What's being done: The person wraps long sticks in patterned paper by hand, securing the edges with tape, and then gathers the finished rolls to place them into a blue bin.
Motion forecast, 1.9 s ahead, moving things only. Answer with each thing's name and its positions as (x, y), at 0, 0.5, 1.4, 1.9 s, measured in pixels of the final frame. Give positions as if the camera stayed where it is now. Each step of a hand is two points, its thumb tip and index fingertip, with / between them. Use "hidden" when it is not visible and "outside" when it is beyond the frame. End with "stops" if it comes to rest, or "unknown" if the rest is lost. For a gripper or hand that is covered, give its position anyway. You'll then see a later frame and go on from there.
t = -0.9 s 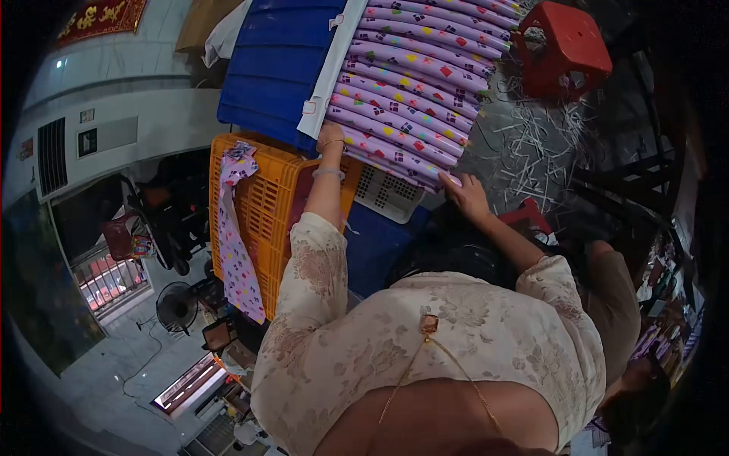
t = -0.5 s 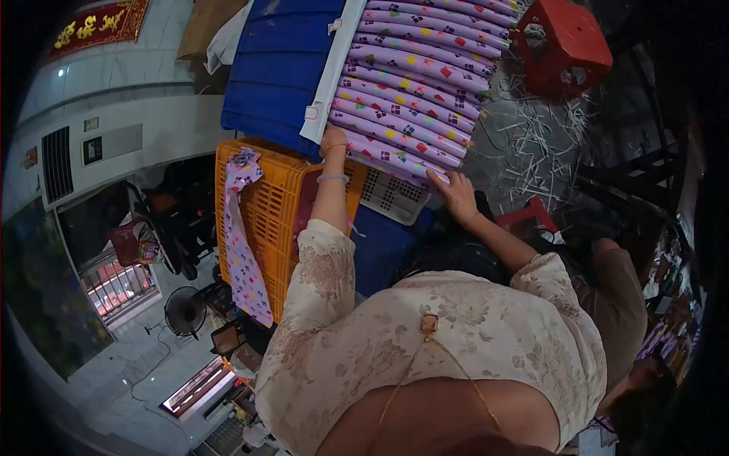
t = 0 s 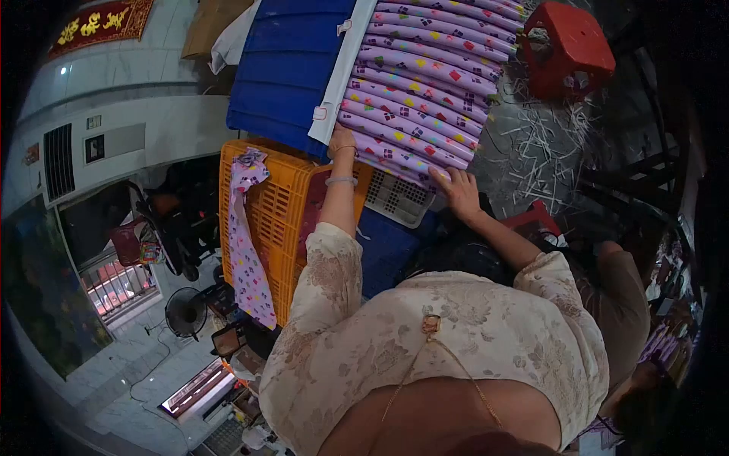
bunch of purple patterned paper rolls: (394, 157) (401, 163) (402, 166) (407, 166)
left hand: (337, 121)/(330, 126) (359, 128)/(336, 118) (360, 132)/(351, 125) (361, 114)/(363, 98)
right hand: (451, 186)/(432, 168) (448, 190)/(434, 172) (446, 188)/(441, 171) (467, 165)/(464, 146)

